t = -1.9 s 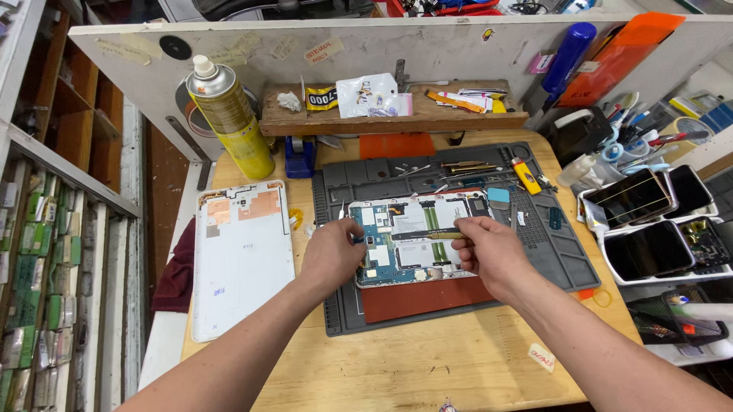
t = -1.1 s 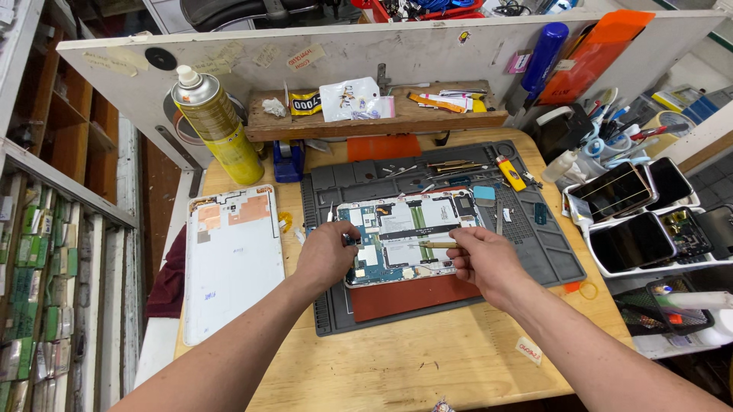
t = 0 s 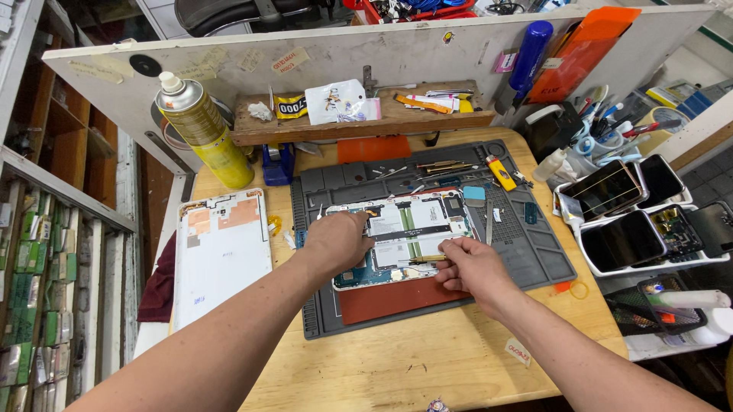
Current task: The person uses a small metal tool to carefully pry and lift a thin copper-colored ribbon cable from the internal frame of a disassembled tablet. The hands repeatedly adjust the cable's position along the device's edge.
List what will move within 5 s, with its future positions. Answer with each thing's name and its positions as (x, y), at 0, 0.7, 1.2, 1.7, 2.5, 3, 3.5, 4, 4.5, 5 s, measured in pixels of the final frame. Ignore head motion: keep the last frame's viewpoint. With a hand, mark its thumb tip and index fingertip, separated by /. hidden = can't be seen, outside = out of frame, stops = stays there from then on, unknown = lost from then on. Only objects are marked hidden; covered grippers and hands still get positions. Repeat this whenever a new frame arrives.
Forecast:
small brass-handled screwdriver: (429, 259) (450, 220) (453, 194) (453, 193) (423, 168) (428, 170) (421, 174) (423, 171) (421, 185) (433, 175)
left hand: (369, 245)/(358, 230) (393, 274)/(395, 231) (391, 278)/(395, 234) (393, 277)/(396, 231) (394, 278)/(397, 235) (394, 277)/(396, 234) (392, 279)/(391, 247) (395, 280)/(394, 244) stops
right hand: (445, 245)/(440, 251) (467, 212)/(466, 208) (466, 184)/(463, 174) (464, 183)/(462, 173) (430, 171)/(431, 163) (433, 178)/(424, 162) (430, 178)/(420, 162) (429, 177)/(434, 171) (427, 177)/(421, 173) (444, 177)/(436, 168)

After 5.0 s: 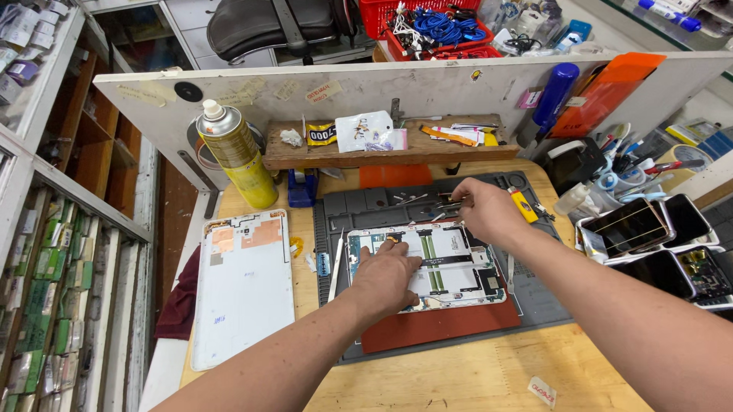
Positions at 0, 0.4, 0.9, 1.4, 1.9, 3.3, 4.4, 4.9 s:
small brass-handled screwdriver: (454, 205) (475, 211) (478, 242) (509, 245) (483, 231) (467, 230) (469, 252) (506, 243)
left hand: (413, 307)/(417, 267) (414, 304)/(414, 265) (436, 239)/(436, 238) (443, 230)/(443, 232) (438, 238)/(437, 227) (438, 234)/(433, 233) (342, 220)/(346, 222) (373, 238)/(374, 229)
right hand: (464, 207)/(457, 197) (483, 204)/(484, 192) (488, 233)/(489, 227) (525, 237)/(518, 234) (493, 223)/(493, 215) (485, 221)/(485, 217) (488, 247)/(484, 244) (524, 235)/(527, 227)

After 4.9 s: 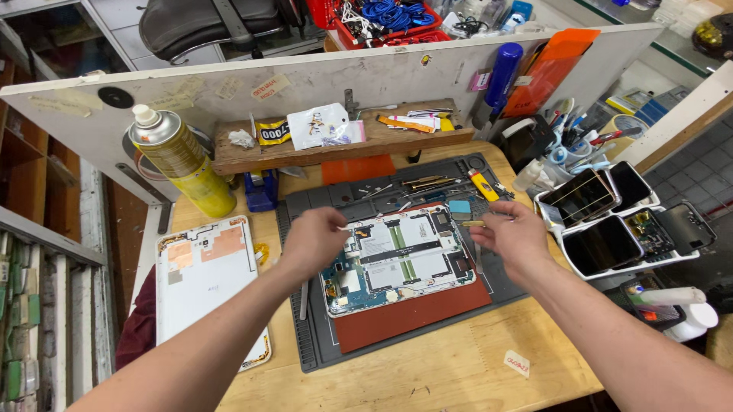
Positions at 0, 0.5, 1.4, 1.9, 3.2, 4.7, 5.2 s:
small brass-handled screwdriver: (472, 224) (453, 218) (435, 208) (418, 206) (437, 206) (451, 205) (427, 221)
left hand: (342, 235)/(342, 225) (385, 298)/(383, 240) (388, 304)/(385, 238) (388, 304)/(385, 239) (389, 304)/(386, 239) (389, 304)/(385, 238) (391, 248)/(375, 231)
right hand: (488, 215)/(490, 206) (464, 208)/(462, 195) (433, 206)/(444, 204) (426, 208)/(426, 201) (438, 200)/(429, 191) (451, 211)/(447, 198) (444, 213)/(441, 205)

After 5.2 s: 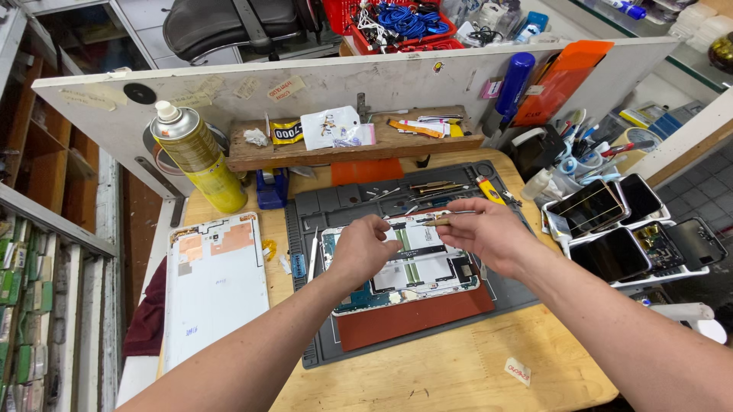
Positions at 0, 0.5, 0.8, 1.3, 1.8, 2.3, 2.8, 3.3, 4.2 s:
small brass-handled screwdriver: (436, 222) (425, 242) (459, 250) (475, 247) (471, 243) (478, 244) (476, 245) (476, 241) (452, 228)
left hand: (399, 247)/(384, 229) (401, 247)/(397, 248) (420, 239)/(420, 238) (428, 229)/(428, 229) (437, 231)/(427, 221) (436, 228)/(429, 221) (401, 215)/(397, 221) (419, 226)/(427, 214) (411, 239)/(413, 219)
right hand: (454, 216)/(451, 208) (443, 234)/(438, 229) (476, 244)/(472, 240) (494, 243)/(488, 240) (491, 239)/(485, 236) (497, 240)/(490, 237) (494, 241)/(488, 239) (496, 239)/(491, 235) (466, 223)/(465, 218)

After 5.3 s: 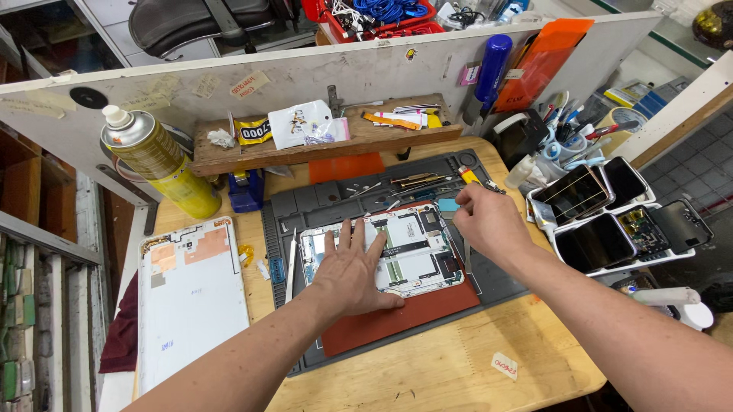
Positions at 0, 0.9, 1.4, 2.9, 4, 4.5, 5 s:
small brass-handled screwdriver: (460, 208) (439, 189) (442, 202) (416, 193) (439, 198) (431, 197) (448, 196)
left hand: (401, 312)/(380, 233) (397, 298)/(379, 224) (388, 291)/(376, 218) (400, 278)/(374, 216) (382, 236)/(372, 214) (389, 223)/(385, 223) (406, 217)/(402, 211)
right hand: (463, 210)/(462, 201) (444, 192)/(441, 186) (441, 195)/(448, 195) (428, 192)/(411, 187) (443, 197)/(431, 186) (433, 193)/(424, 183) (458, 180)/(455, 168)

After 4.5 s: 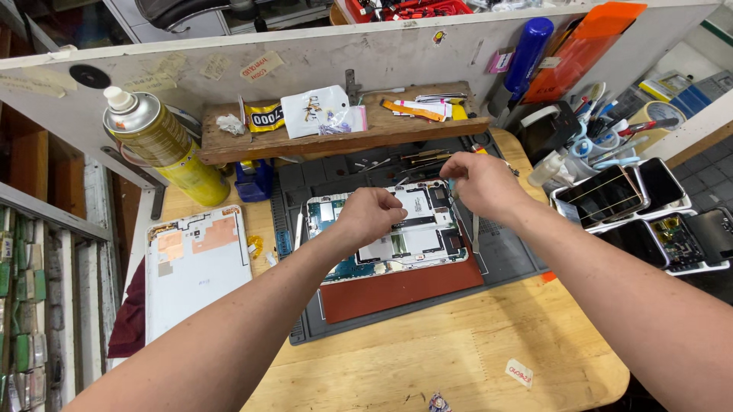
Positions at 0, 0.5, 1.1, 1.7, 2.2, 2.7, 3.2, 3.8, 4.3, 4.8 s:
small brass-handled screwdriver: (451, 189) (470, 188) (491, 210) (494, 215) (493, 212) (478, 210) stops
left hand: (405, 215)/(400, 214) (424, 209)/(419, 202) (442, 205)/(449, 198) (444, 211)/(453, 207) (452, 213)/(459, 212) (414, 270)/(395, 203) (408, 281)/(389, 213) stops
right hand: (454, 185)/(444, 173) (482, 171)/(479, 158) (503, 198)/(502, 189) (508, 205)/(505, 196) (506, 200)/(505, 192) (483, 201)/(481, 193) stops

